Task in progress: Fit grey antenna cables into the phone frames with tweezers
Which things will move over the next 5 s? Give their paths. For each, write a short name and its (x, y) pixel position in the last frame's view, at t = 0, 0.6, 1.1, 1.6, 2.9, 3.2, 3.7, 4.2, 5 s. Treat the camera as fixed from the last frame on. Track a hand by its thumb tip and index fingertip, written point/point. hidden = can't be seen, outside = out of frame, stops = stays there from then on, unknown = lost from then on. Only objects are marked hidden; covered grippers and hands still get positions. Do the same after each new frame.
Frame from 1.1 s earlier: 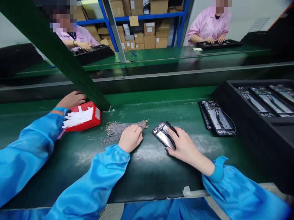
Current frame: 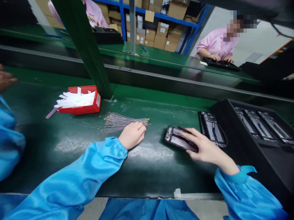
black tweezers: (186, 131) (172, 138) (170, 141) (170, 141) (170, 141) (169, 147) (208, 143) (189, 153) (187, 153)
black phone frame: (182, 140) (175, 145) (175, 145) (175, 145) (175, 145) (175, 145) (176, 146) (156, 142) (156, 140)
thin grey antenna cable: hidden (134, 140) (137, 140) (137, 141) (137, 141) (138, 142) (177, 148) (160, 151) (161, 149)
left hand: (143, 132)/(142, 133) (152, 143)/(151, 144) (152, 142)/(149, 145) (152, 143)/(149, 146) (152, 143)/(149, 145) (153, 144)/(150, 146) (155, 152)/(153, 153) (156, 156)/(153, 159) (157, 154)/(155, 156)
right hand: (188, 149)/(179, 132) (169, 139)/(165, 143) (166, 142)/(163, 141) (166, 143)/(164, 142) (166, 143)/(163, 142) (164, 147)/(161, 146) (197, 142)/(197, 146) (182, 153)/(179, 152) (181, 152)/(178, 152)

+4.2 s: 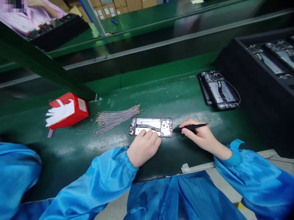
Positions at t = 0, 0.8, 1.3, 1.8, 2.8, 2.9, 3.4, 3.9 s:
black tweezers: (190, 128) (188, 128) (188, 128) (187, 129) (187, 131) (188, 134) (173, 121) (171, 120)
left hand: (156, 140)/(154, 143) (157, 137)/(155, 140) (161, 133)/(161, 136) (161, 134)/(160, 137) (162, 134)/(160, 137) (162, 134)/(160, 137) (160, 131)/(161, 132) (160, 132)/(163, 132)
right hand: (183, 129)/(180, 129) (180, 129)/(178, 130) (180, 130)/(177, 131) (179, 131)/(177, 131) (178, 132)/(177, 133) (178, 134)/(176, 135) (173, 128)/(167, 124) (172, 128)/(165, 124)

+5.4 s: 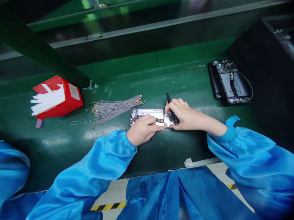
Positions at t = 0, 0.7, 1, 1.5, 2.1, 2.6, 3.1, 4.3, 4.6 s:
black tweezers: (172, 109) (170, 108) (169, 107) (164, 108) (163, 108) (162, 108) (182, 101) (253, 46) (245, 55)
black phone frame: (152, 119) (152, 119) (152, 119) (152, 118) (151, 119) (151, 119) (158, 118) (233, 82) (229, 81)
left hand: (158, 128)/(165, 128) (155, 126)/(162, 127) (155, 127)/(160, 130) (155, 127)/(160, 130) (154, 124)/(157, 126) (154, 127)/(156, 130) (156, 126)/(155, 114) (156, 127)/(160, 125) (156, 126)/(161, 125)
right hand: (172, 124)/(168, 114) (167, 124)/(166, 112) (165, 124)/(164, 111) (166, 124)/(162, 113) (164, 124)/(160, 114) (165, 124)/(160, 114) (171, 118)/(173, 104) (219, 81)/(229, 63) (219, 81)/(227, 67)

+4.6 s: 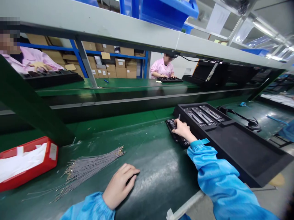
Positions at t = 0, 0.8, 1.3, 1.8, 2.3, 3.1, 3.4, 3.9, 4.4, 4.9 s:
black tweezers: (179, 118) (177, 116) (177, 116) (176, 117) (188, 110) (217, 94) (168, 132) (149, 153) (145, 155) (143, 159)
black phone frame: (195, 117) (195, 117) (195, 117) (195, 117) (196, 115) (200, 102) (161, 144) (147, 155) (150, 162) (151, 162)
left hand: (135, 176)/(140, 174) (135, 175)/(141, 174) (135, 176)/(141, 174) (136, 176)/(142, 172) (123, 167)/(126, 159) (113, 159)/(114, 159) (113, 158)/(114, 159) (123, 162)/(126, 162) (130, 168)/(132, 170) (132, 170)/(130, 173)
right hand: (173, 131)/(175, 123) (171, 128)/(173, 121) (170, 128)/(172, 121) (168, 126)/(171, 120) (188, 114)/(195, 110) (201, 103)/(205, 97) (165, 134)/(165, 128) (150, 172)/(146, 165) (143, 160)/(137, 158) (142, 161)/(141, 158)

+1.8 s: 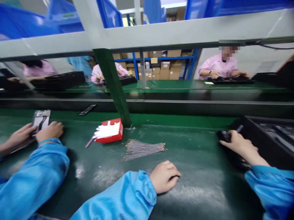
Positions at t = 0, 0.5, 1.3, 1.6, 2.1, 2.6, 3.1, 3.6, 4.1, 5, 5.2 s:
black tweezers: (237, 131) (270, 127) outside (224, 147) (194, 162) (190, 161) (188, 165) (189, 166) (189, 170) (188, 171) (185, 173)
black phone frame: (233, 149) (240, 150) stops
black phone frame: (275, 136) (290, 140) outside (211, 159) (191, 163) (196, 173) stops
left hand: (177, 178)/(182, 177) (164, 162)/(167, 157) (157, 151)/(156, 152) (157, 151)/(157, 152) (166, 158)/(168, 160) (171, 167)/(172, 169) (172, 169)/(170, 171) stops
right hand: (221, 139)/(227, 134) (267, 133)/(286, 130) outside (219, 149)/(219, 141) (192, 182)/(188, 172) (188, 166)/(181, 161) (187, 166)/(185, 163) (184, 168)/(184, 167) (183, 171)/(181, 169) (181, 172)/(179, 169) (178, 172)/(177, 172)

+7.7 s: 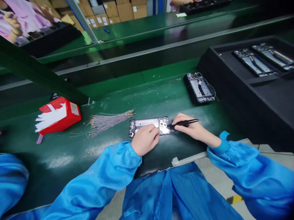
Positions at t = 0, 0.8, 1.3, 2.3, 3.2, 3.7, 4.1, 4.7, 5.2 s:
black tweezers: (185, 123) (168, 123) (165, 121) (165, 121) (164, 121) (160, 121) (161, 123) (159, 124) (158, 123)
left hand: (157, 134)/(157, 136) (158, 137)/(165, 135) (160, 137)/(165, 136) (154, 135)/(161, 136) (154, 135)/(159, 136) (155, 135)/(158, 138) (154, 135)/(157, 137) (153, 134)/(156, 137) (153, 136)/(156, 139)
right hand: (174, 127)/(172, 127) (170, 131)/(162, 124) (169, 130)/(162, 123) (167, 131)/(162, 123) (164, 131)/(160, 123) (161, 133)/(158, 122) (160, 133)/(158, 125) stops

